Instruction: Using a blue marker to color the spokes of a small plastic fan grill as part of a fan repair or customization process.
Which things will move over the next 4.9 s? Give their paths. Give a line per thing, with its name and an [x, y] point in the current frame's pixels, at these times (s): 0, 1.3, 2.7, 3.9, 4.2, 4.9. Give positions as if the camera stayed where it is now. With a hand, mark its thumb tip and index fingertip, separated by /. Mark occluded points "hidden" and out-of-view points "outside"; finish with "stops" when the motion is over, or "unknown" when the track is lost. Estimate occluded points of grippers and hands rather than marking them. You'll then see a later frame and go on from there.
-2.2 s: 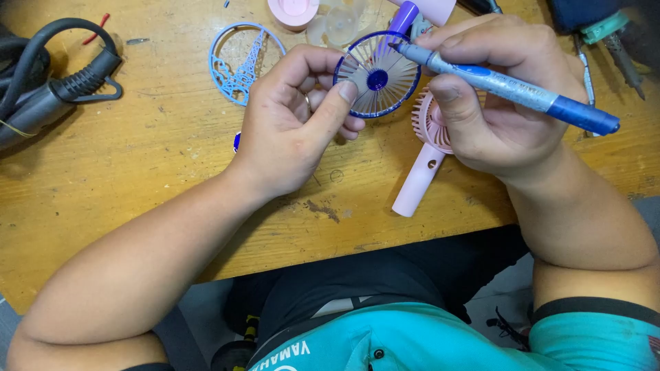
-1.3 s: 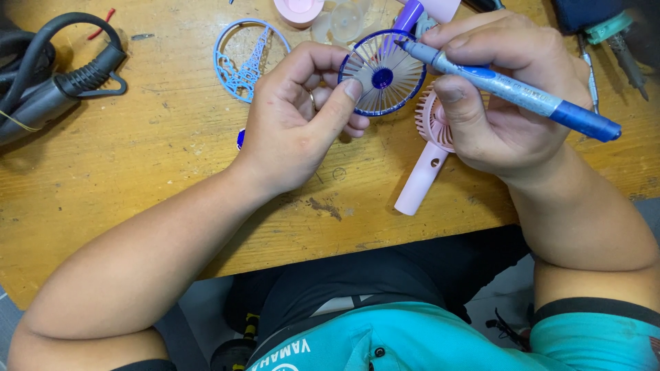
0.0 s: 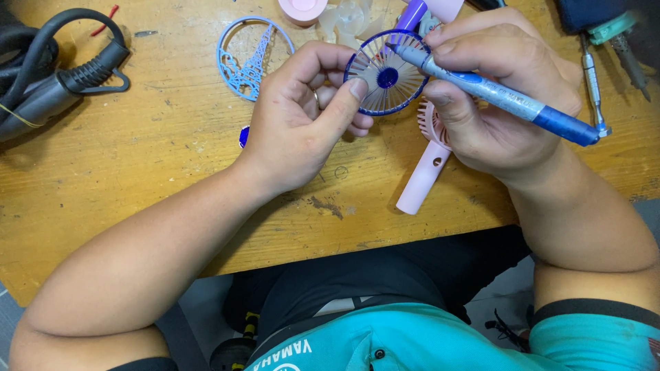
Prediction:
blue marker pen: [493, 92] [512, 83] [490, 87] [488, 89] [490, 91] [489, 94]
right hand: [433, 89]/[441, 56] [450, 72]/[470, 36] [429, 83]/[439, 47] [428, 85]/[437, 49] [427, 87]/[436, 51] [428, 86]/[435, 57]

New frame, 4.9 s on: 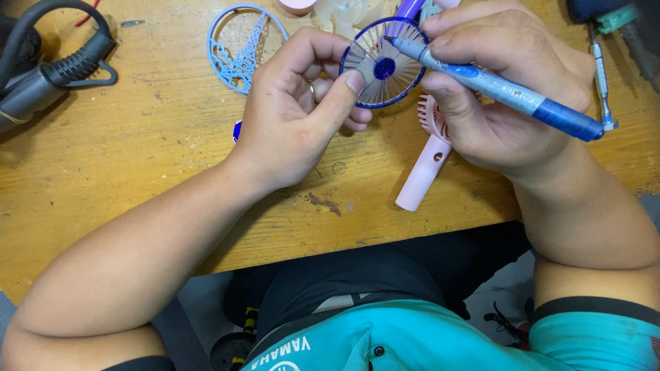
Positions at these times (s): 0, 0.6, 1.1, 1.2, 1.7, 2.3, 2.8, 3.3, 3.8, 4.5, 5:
blue marker pen: [494, 86] [495, 86] [497, 87] [497, 86] [497, 89] [495, 92] [499, 93] [517, 82] [500, 80] stops
right hand: [429, 78]/[437, 47] [429, 79]/[437, 45] [435, 77]/[439, 53] [430, 78]/[438, 46] [433, 79]/[440, 54] [430, 78]/[435, 65] [433, 80]/[435, 68] [445, 71]/[461, 38] [436, 76]/[447, 40] [434, 74]/[445, 42] [439, 69]/[452, 39]

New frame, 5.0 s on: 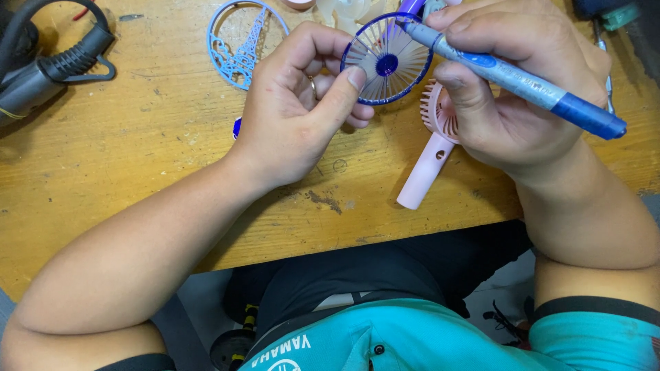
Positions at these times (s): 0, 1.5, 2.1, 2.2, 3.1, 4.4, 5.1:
round fan grill with dark blue rim: [387, 61] [385, 60] [386, 58] [384, 57] [378, 51] [373, 56] [374, 56]
blue marker pen: [509, 76] [504, 91] [544, 63] [551, 66] [527, 65] [545, 66] [528, 95]
left hand: [360, 73]/[357, 58] [360, 73]/[355, 58] [357, 71]/[350, 56] [356, 69]/[351, 57] [352, 67]/[342, 56] [351, 81]/[341, 9] [353, 80]/[343, 10]
right hand: [443, 66]/[456, 36] [436, 77]/[442, 59] [486, 60]/[498, 21] [490, 46]/[502, 11] [475, 57]/[488, 16] [506, 62]/[520, 18] [481, 97]/[483, 54]

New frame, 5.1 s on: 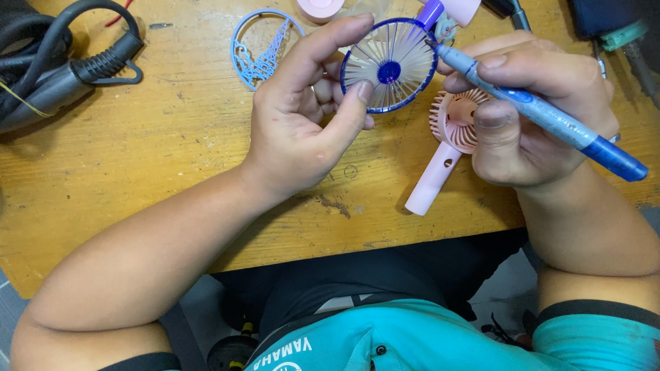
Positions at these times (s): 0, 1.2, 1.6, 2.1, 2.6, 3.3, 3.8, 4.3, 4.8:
round fan grill with dark blue rim: [389, 68] [388, 84] stops
blue marker pen: [534, 107] [491, 118] [483, 115] [509, 106] [513, 104] [490, 113] [494, 111] [489, 113] [488, 112]
left hand: [367, 90]/[361, 25] [388, 113]/[379, 37] [389, 114]/[379, 41] [388, 115]/[380, 42] [385, 112]/[376, 44] [385, 108]/[376, 43] [385, 109]/[376, 45] stops
right hand: [490, 108]/[492, 69] [449, 118]/[448, 82] [440, 116]/[440, 81] [471, 106]/[472, 62] [469, 101]/[468, 62] [448, 113]/[450, 78] [450, 107]/[454, 74] [445, 110]/[448, 78] [444, 108]/[448, 78]

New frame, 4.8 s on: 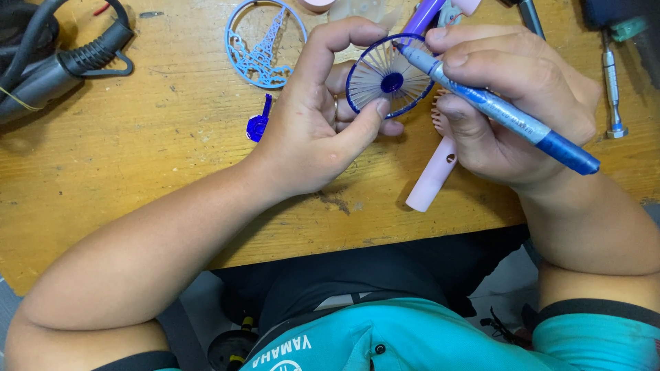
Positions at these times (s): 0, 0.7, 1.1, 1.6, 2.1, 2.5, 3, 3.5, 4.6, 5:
blue marker pen: [495, 106] [498, 108] [499, 111] [499, 114] [500, 118] [504, 120] [519, 98] [512, 99] stops
right hand: [449, 101]/[454, 70] [447, 106]/[451, 74] [448, 107]/[451, 76] [442, 110]/[446, 76] [441, 111]/[447, 83] [442, 108]/[446, 86] [468, 84]/[474, 63] [458, 87]/[468, 59] [459, 86]/[467, 61] [457, 89]/[465, 64]

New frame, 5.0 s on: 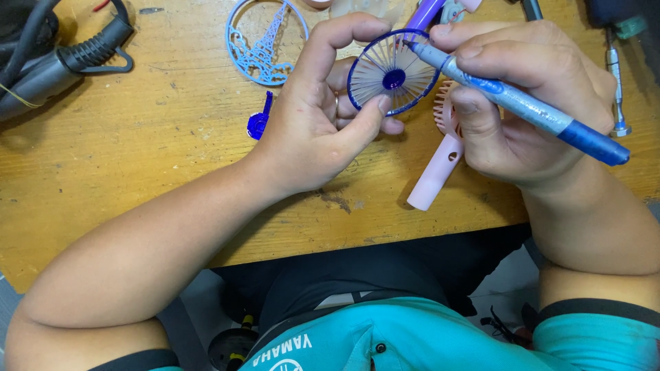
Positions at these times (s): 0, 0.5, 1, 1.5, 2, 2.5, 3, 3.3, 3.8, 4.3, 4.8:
round fan grill with dark blue rim: [394, 75] [393, 75] [393, 74] [393, 74] [394, 73] [391, 72] [390, 73] [389, 74] [377, 67] [380, 64] [386, 63]
blue marker pen: [516, 100] [515, 104] [513, 107] [512, 110] [519, 107] [558, 70] [561, 71] [543, 76] [519, 73] [520, 65] [534, 55]
left hand: [390, 103]/[380, 34] [390, 102]/[381, 31] [389, 102]/[380, 31] [388, 101]/[382, 32] [388, 101]/[381, 33] [384, 98]/[375, 24] [384, 102]/[376, 24] [384, 102]/[376, 26] [382, 90]/[360, 14] [377, 81]/[358, 19] [339, 40]/[372, 25]
right hand: [460, 86]/[468, 61] [454, 86]/[464, 64] [450, 93]/[461, 68] [450, 100]/[457, 72] [455, 99]/[462, 75] [513, 71]/[520, 27] [505, 73]/[502, 38] [493, 81]/[487, 40] [480, 76]/[488, 26] [484, 77]/[495, 19] [498, 67]/[510, 6]

